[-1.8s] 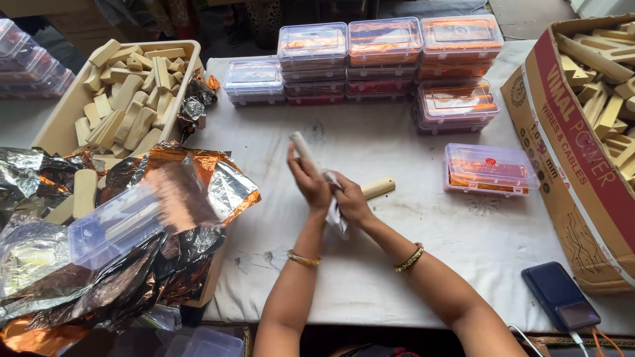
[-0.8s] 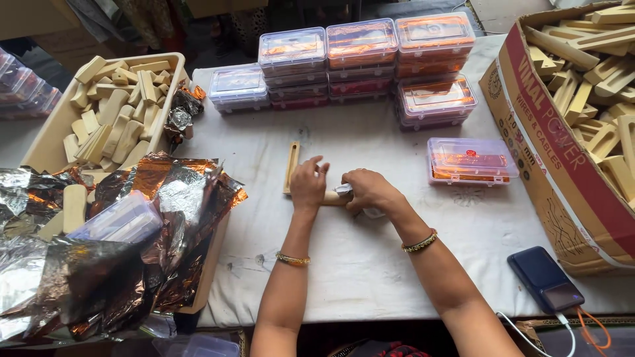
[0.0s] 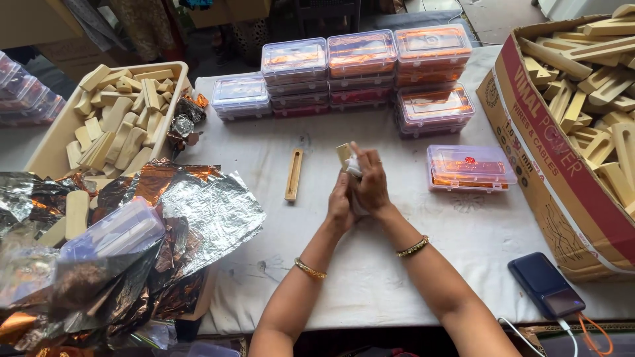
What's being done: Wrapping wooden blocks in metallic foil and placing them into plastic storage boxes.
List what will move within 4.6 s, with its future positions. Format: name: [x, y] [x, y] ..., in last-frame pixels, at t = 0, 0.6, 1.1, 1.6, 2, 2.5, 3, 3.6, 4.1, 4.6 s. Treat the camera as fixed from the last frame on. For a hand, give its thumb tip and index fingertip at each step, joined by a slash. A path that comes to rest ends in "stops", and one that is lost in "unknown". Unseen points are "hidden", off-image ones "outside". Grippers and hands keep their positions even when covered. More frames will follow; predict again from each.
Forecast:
slotted wooden block: [349, 167] [317, 160] [356, 172] [333, 161] [331, 153] [345, 159] [333, 159] [354, 159] [319, 151] [339, 157]
white wiping cloth: [355, 183] [319, 171] [354, 174] [335, 164] [328, 155] [354, 154] [342, 168] [359, 157] [330, 162] [344, 157]
left hand: [343, 174]/[353, 161] [315, 170]/[329, 162] [351, 176]/[359, 165] [332, 173]/[334, 161] [321, 172]/[335, 159] [346, 174]/[346, 160] [333, 167]/[325, 147] [354, 187]/[342, 152] [323, 169]/[313, 144] [337, 168]/[333, 153]
right hand: [345, 171]/[353, 145] [324, 189]/[319, 163] [355, 163]/[354, 138] [336, 176]/[336, 151] [329, 180]/[320, 160] [360, 161]/[348, 157] [342, 172]/[338, 162] [362, 160]/[352, 154] [332, 177]/[328, 162] [349, 165]/[337, 159]

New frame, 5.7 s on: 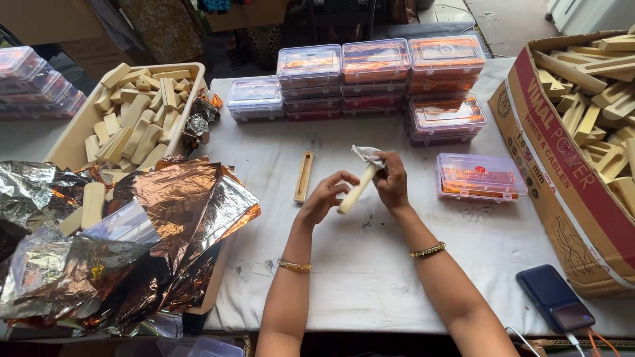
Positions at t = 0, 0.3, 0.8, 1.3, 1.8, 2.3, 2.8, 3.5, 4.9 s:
slotted wooden block: [358, 188] [365, 176] [316, 169] [360, 186] [305, 173] [373, 163] [380, 182] [359, 166] [357, 173]
white wiping cloth: [369, 156] [373, 153] [326, 188] [369, 168] [325, 191] [368, 175] [390, 169] [366, 184] [351, 214]
left hand: [349, 185]/[357, 182] [368, 188]/[364, 167] [308, 167]/[314, 156] [358, 178]/[356, 160] [298, 170]/[296, 159] [363, 182]/[366, 169] [372, 186]/[381, 182] [349, 172]/[352, 152] [324, 169]/[316, 155]
right hand: [376, 168]/[375, 156] [373, 170]/[377, 153] [334, 197]/[329, 187] [369, 170]/[368, 164] [331, 203]/[328, 194] [372, 169]/[373, 159] [414, 147]/[400, 149] [363, 172]/[358, 172] [345, 182]/[344, 170]

